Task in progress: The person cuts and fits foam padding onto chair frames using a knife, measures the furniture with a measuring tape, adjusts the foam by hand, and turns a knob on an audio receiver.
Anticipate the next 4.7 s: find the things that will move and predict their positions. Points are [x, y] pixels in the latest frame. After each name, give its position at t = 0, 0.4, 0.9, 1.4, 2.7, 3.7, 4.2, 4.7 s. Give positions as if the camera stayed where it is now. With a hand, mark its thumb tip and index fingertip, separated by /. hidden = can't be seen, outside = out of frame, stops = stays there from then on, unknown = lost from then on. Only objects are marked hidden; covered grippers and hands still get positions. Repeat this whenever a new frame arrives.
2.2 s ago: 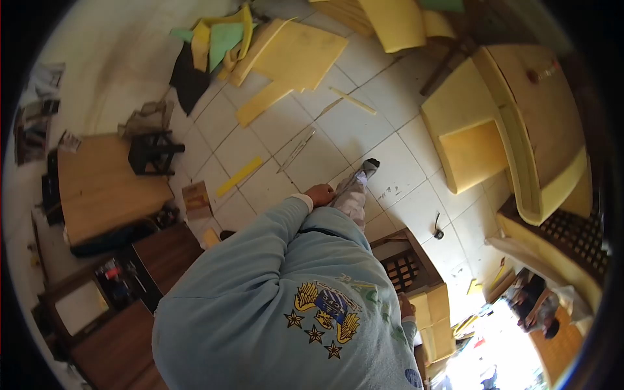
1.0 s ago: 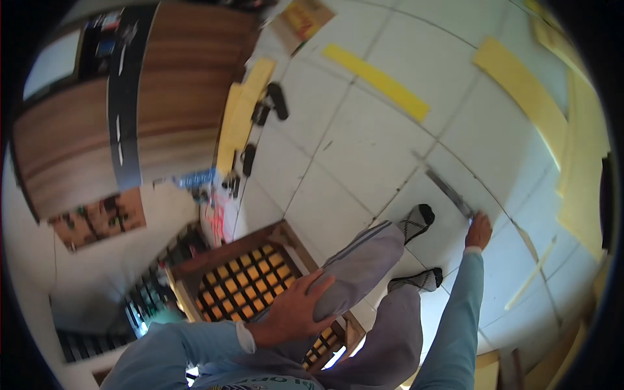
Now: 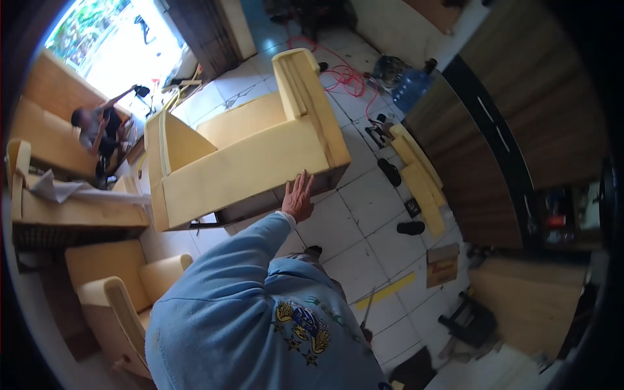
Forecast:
long steel knife: [368, 310] [415, 245] [443, 210] [422, 121] [303, 41] [301, 135] [301, 126] [304, 122]
left hand: [312, 204]/[311, 176] [313, 179]/[304, 166] [268, 105]/[274, 115] [279, 89]/[281, 102] [329, 102]/[314, 115] [396, 185]/[396, 185] [375, 151]/[369, 159] [372, 136]/[369, 142]
right hand: [350, 328]/[352, 328] [409, 264]/[411, 269] [450, 224]/[455, 227] [443, 135]/[450, 134] [334, 40]/[336, 39] [326, 103]/[318, 100] [320, 91]/[313, 94] [311, 75]/[305, 76]

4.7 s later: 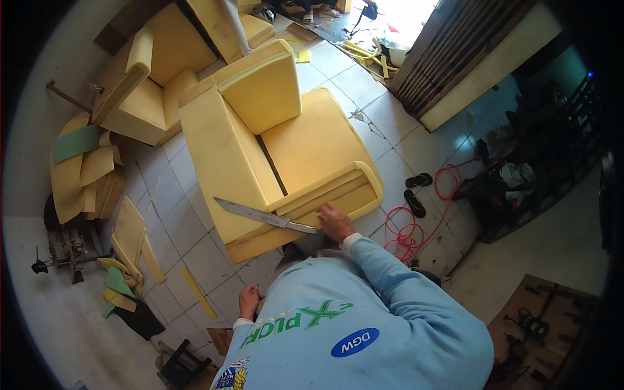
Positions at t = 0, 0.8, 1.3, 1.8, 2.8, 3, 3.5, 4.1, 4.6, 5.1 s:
pale yellow foam strip: [384, 65] [384, 65] [384, 65] [384, 65] [384, 65] [384, 65] [384, 63] [379, 64] [368, 50] [348, 15]
left hand: [258, 286]/[257, 283] [359, 203]/[339, 191] [367, 203]/[343, 190] [355, 209]/[338, 202] [368, 53]/[363, 56] [366, 58]/[356, 59] [366, 56]/[357, 55] [366, 55]/[359, 56] [364, 55]/[357, 56] [346, 4]/[343, 6]
right hand: [323, 218]/[321, 211] [424, 260]/[424, 258] [454, 208]/[454, 208] [447, 134]/[448, 136] [389, 44]/[390, 47] [382, 50]/[384, 53] [381, 67]/[383, 68] [379, 68]/[380, 68] [371, 52]/[374, 53] [360, 16]/[356, 17]

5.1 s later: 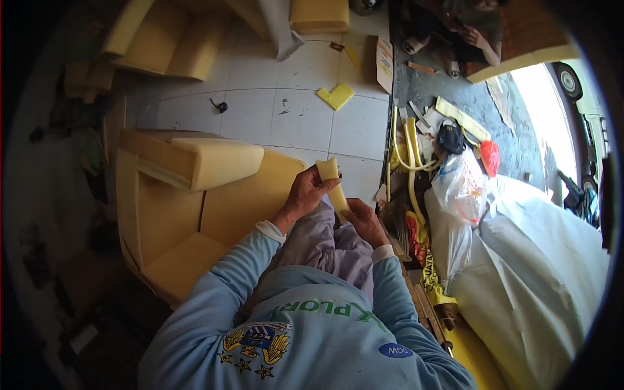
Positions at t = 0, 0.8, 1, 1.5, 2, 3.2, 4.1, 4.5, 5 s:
long steel knife: [142, 270] [142, 270] [142, 270] [142, 270] [142, 270] [129, 260] [131, 245] stops
pale yellow foam strip: [334, 187] [202, 357] [206, 371] [218, 371] [195, 359] [150, 319] [121, 272] [122, 278] [118, 279]
left hand: [336, 180]/[336, 172] [192, 367]/[183, 359] [201, 377]/[194, 370] [221, 380]/[216, 375] [197, 368]/[197, 365] [148, 325]/[148, 322] [117, 275]/[118, 271] [116, 279]/[118, 275] [120, 287]/[122, 283]
right hand: [345, 211]/[347, 197] [217, 359]/[207, 353] [212, 374]/[206, 372] [218, 376]/[214, 373] [192, 364]/[190, 362] [140, 290]/[142, 285] [143, 279]/[148, 279] [123, 283]/[124, 278] [123, 290]/[125, 287]

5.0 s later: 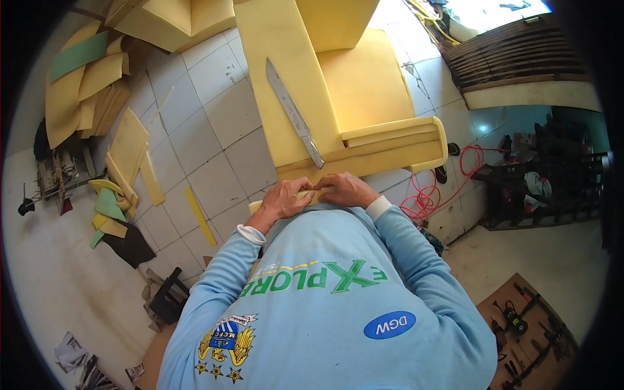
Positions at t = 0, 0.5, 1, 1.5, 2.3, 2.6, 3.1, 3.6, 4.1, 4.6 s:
pale yellow foam strip: [288, 199] [308, 194] [288, 181] [255, 192] [247, 201] [258, 195] [260, 215] [263, 228] [263, 217] [262, 226]
small yellow foam piece: hidden hidden [354, 137] [344, 143] [343, 145] [343, 141] stops
left hand: [312, 194]/[309, 187] [336, 181]/[330, 177] [289, 174]/[283, 173] [272, 179]/[267, 176] [258, 189]/[254, 186] [260, 188]/[256, 186] [260, 205]/[257, 204] [265, 212]/[261, 211] [264, 200]/[260, 199] [263, 209]/[260, 208]
right hand: [324, 197]/[321, 189] [345, 182]/[348, 181] [358, 140]/[364, 136] [344, 151]/[348, 144] [346, 146]/[344, 145] [345, 145]/[346, 142] [345, 146]/[347, 146] [359, 145]/[360, 142] [350, 142]/[352, 141] [348, 143]/[352, 141]

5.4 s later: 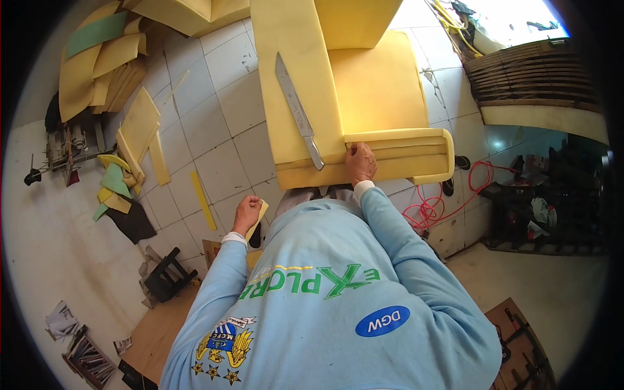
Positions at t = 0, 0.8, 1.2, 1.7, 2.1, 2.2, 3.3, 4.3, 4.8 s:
pale yellow foam strip: [257, 218] [255, 217] [254, 224] [281, 194] [293, 162] [293, 163] [242, 185] [252, 179] [261, 184]
left hand: [260, 201]/[257, 199] [258, 199]/[255, 197] [258, 208]/[255, 206] [284, 183]/[281, 181] [348, 157]/[347, 145] [349, 156]/[347, 144] [241, 175]/[241, 168] [253, 169]/[252, 162] [262, 174]/[260, 167]
right hand: [351, 150]/[354, 149] [352, 136]/[353, 140] [344, 134]/[347, 136] [367, 142]/[367, 140] [354, 152]/[354, 148] [351, 149]/[352, 147] [349, 146]/[351, 146] [351, 146]/[354, 146] [354, 145]/[356, 144]

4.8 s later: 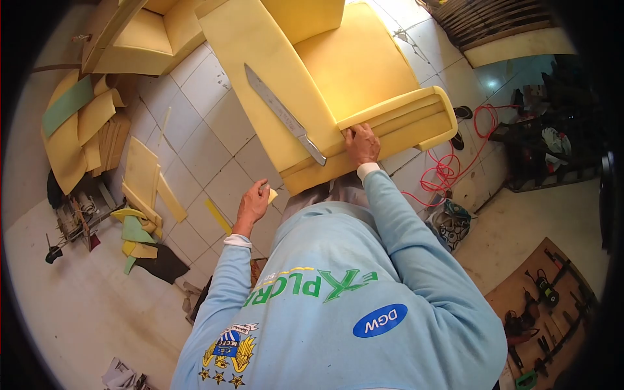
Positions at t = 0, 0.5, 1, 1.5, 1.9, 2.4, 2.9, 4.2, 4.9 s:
pale yellow foam strip: [270, 196] [273, 197] [280, 207] [293, 192] [308, 181] [428, 25] hidden [442, 63] [442, 63]
left hand: [268, 187]/[265, 180] [270, 186]/[267, 180] [276, 195]/[271, 190] [292, 176]/[288, 172] [298, 146]/[303, 149] [264, 149]/[270, 149] [251, 150]/[252, 148] [333, 159]/[301, 144] [320, 170]/[305, 150]
right hand: [349, 130]/[351, 129] [348, 118]/[343, 110] [343, 123]/[347, 120] [344, 137]/[342, 115] [322, 151]/[321, 140] [392, 63]/[397, 58] [311, 153]/[319, 139] unknown

